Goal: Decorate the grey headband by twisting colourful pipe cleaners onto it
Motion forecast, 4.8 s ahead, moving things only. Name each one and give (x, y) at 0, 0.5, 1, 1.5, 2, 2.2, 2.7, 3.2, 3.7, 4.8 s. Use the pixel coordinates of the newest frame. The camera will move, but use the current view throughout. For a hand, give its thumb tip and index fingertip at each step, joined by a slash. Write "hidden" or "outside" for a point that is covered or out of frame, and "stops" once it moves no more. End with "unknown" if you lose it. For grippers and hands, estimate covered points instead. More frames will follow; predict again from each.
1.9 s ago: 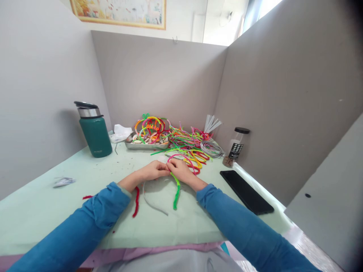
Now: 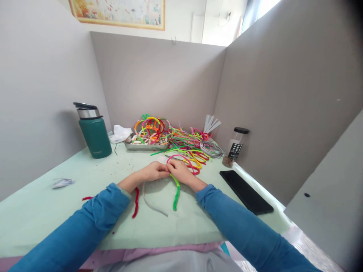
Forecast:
left hand: (171, 175)/(166, 179) (171, 174)/(167, 179) (171, 174)/(169, 178) (167, 175)/(164, 178) (171, 173)/(166, 177) (172, 172)/(167, 177) (172, 173)/(167, 177) (172, 173)/(168, 178) (172, 174)/(168, 177) (170, 171)/(170, 169)

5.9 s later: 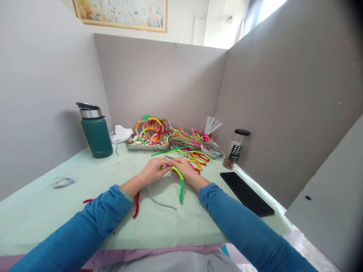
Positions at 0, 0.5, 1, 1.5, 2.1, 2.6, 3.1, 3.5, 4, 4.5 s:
grey headband partly wrapped in green and yellow: (174, 168) (172, 160) (164, 154) (159, 153) (158, 152) (158, 153) (162, 156) (163, 157) (164, 157) (171, 162)
pink pipe cleaner: (175, 160) (169, 164) (165, 163) (163, 163) (166, 161) (168, 162) (167, 165) (166, 167) (164, 162) (184, 157)
left hand: (172, 168)/(175, 167) (170, 160)/(170, 161) (164, 155)/(163, 157) (159, 153)/(158, 154) (159, 153)/(158, 154) (158, 153)/(157, 154) (160, 156)/(161, 156) (161, 157)/(161, 157) (164, 157)/(163, 157) (168, 162)/(169, 163)
right hand: (170, 162)/(171, 166) (170, 161)/(169, 167) (166, 167)/(169, 172) (166, 167)/(164, 167) (169, 163)/(168, 166) (172, 159)/(172, 164) (171, 163)/(166, 161) (163, 169)/(164, 170) (165, 159)/(166, 165) (180, 147)/(172, 148)

